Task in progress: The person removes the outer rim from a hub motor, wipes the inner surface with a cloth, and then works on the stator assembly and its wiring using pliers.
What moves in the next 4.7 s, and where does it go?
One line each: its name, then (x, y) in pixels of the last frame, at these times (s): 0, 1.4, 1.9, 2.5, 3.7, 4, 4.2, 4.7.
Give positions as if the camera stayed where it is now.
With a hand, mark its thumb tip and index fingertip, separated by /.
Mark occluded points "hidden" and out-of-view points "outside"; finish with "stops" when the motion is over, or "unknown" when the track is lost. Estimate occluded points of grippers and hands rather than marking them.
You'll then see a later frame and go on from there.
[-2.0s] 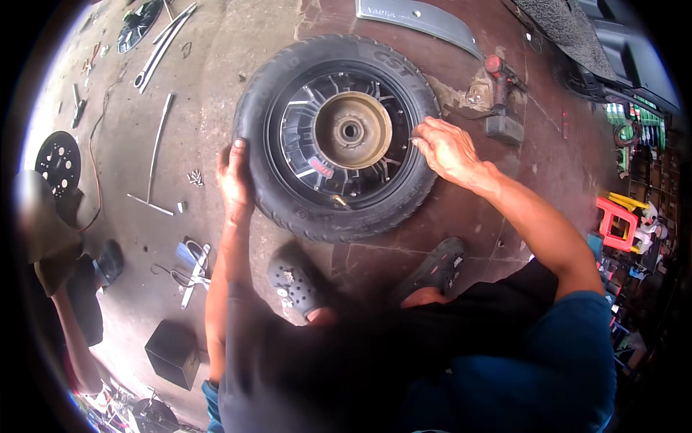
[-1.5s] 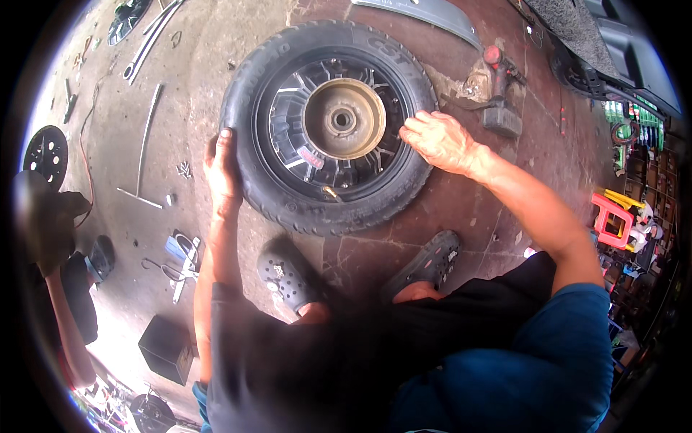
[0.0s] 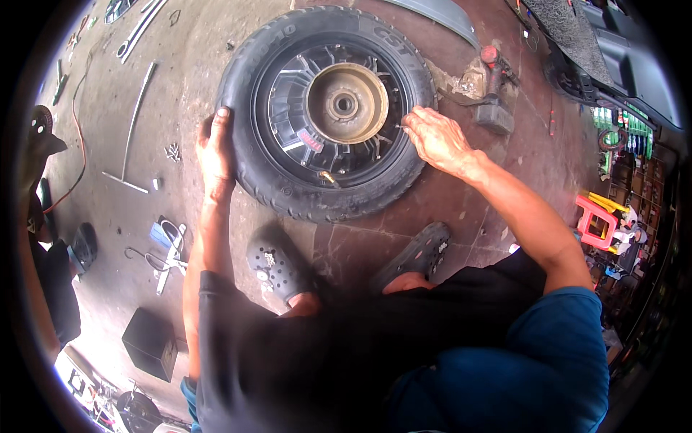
long L-shaped metal hex key: (426, 136) (426, 140) (425, 146) (406, 171) (428, 136) (427, 125) (428, 133) (430, 131)
right hand: (409, 130)/(410, 123) (405, 132)/(411, 125) (409, 131)/(418, 128) (409, 126)/(414, 135) (412, 132)/(411, 123) (419, 132)/(409, 125) (411, 133)/(413, 118) (430, 134)/(446, 126)

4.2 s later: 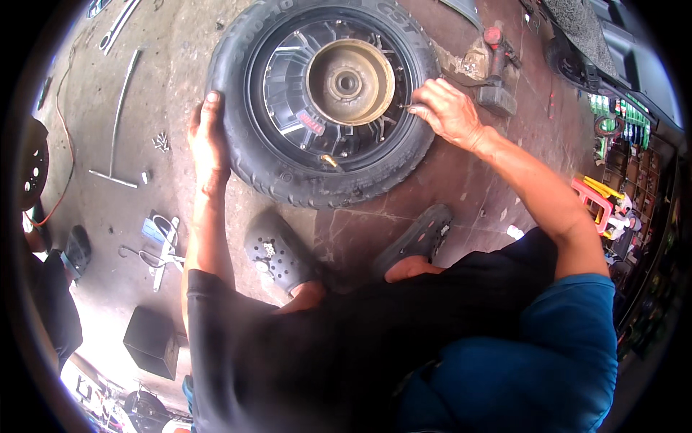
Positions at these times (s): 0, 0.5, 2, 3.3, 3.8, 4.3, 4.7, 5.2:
long L-shaped metal hex key: (432, 111) (433, 109) (411, 146) (429, 116) (428, 112) (429, 102) (433, 99) (424, 104)
left hand: (211, 95)/(221, 98) (214, 106)/(222, 106) (218, 103)/(211, 104) (215, 104)/(213, 102) (213, 104)/(213, 103) (211, 104)/(213, 101) (209, 107)/(215, 105) (196, 114)/(209, 110)
right hand: (415, 111)/(417, 96) (434, 112)/(449, 104) (399, 147)/(402, 163) (417, 108)/(417, 101) (416, 110)/(415, 104) (424, 113)/(411, 102) (436, 103)/(449, 87) (424, 105)/(445, 98)

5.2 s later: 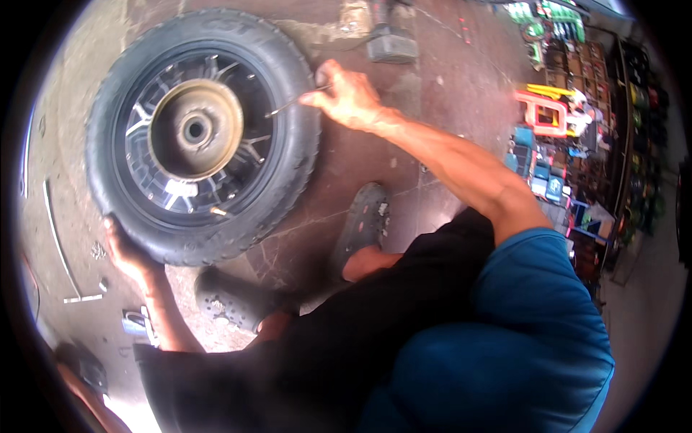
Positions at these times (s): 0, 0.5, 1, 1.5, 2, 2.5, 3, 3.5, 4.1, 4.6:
long L-shaped metal hex key: (303, 99) (310, 126) (307, 118) (305, 122) (297, 155) (297, 153) (300, 125) (289, 197) (237, 197) (225, 167)
left hand: (107, 220)/(118, 205) (116, 218)/(119, 208) (107, 216)/(115, 201) (108, 214)/(116, 198) (108, 212)/(118, 198) (108, 212)/(117, 199) (107, 211)/(116, 198) (107, 213)/(118, 200) (238, 257)/(222, 241) (175, 242)/(165, 232)
right hand: (301, 101)/(326, 80) (304, 127)/(330, 131) (309, 125)/(334, 106) (288, 120)/(288, 113) (278, 162)/(275, 152) (279, 160)/(275, 148) (289, 158)/(279, 153) (266, 160)/(275, 169) (261, 152)/(262, 165) (264, 147)/(254, 160)

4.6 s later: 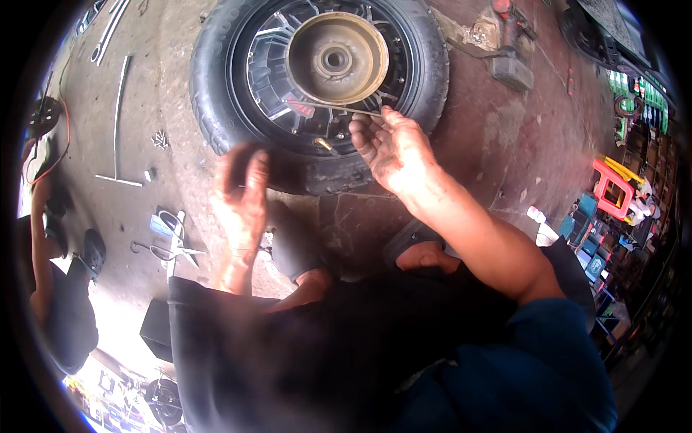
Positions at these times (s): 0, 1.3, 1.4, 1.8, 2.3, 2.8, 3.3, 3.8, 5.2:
long L-shaped metal hex key: (338, 108) (415, 123) (414, 123) (416, 113) (350, 158) (423, 123) (418, 116) (418, 115) (358, 159)
left hand: (262, 155)/(253, 143) (217, 127)/(199, 115) (218, 127)/(199, 115) stops
right hand: (385, 106)/(369, 114) (401, 123)/(402, 118) (400, 123)/(401, 118) (406, 124)/(399, 115) (381, 109)/(377, 129) (403, 123)/(407, 118) (402, 119)/(404, 113) (401, 120)/(405, 114) (385, 108)/(381, 127)

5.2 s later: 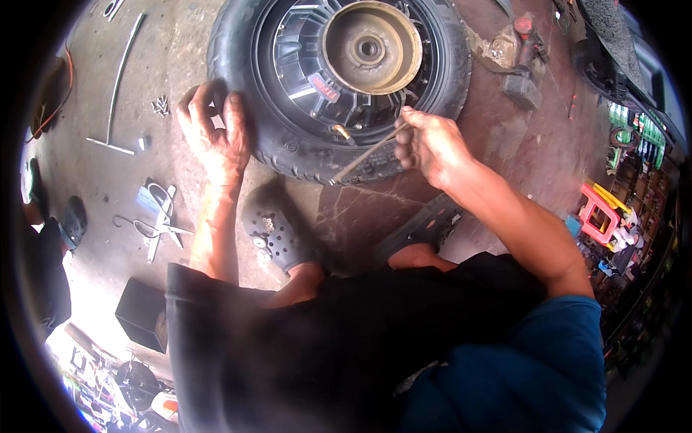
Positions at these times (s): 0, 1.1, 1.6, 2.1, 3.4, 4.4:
long L-shaped metal hex key: (371, 152) (442, 129) (436, 123) (440, 96) (432, 132) (363, 152)
left hand: (238, 94)/(219, 80) (237, 95)/(220, 80) (239, 94)/(219, 80) (238, 95)/(218, 80) (237, 60)/(213, 62) (227, 74)/(232, 79)
right hand: (405, 106)/(398, 124) (423, 124)/(424, 113) (419, 119)/(422, 115) (424, 125)/(421, 116) (427, 125)/(438, 132) (394, 116)/(390, 125)

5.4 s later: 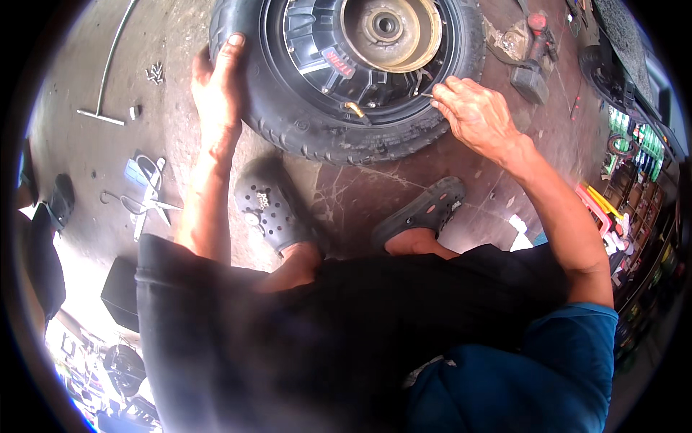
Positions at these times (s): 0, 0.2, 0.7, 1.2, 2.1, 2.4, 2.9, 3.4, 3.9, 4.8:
long L-shaped metal hex key: (455, 107) (451, 105) (451, 99) (448, 87) (447, 117) (410, 141) (398, 142) (446, 136) (451, 114) (445, 97)
right hand: (440, 103)/(443, 95) (434, 103)/(435, 92) (439, 101)/(436, 94) (442, 99)/(433, 93) (446, 123)/(461, 123) (405, 132)/(405, 148) (411, 103)/(417, 118) (462, 88)/(457, 98) (434, 104)/(440, 100) (434, 103)/(431, 97)

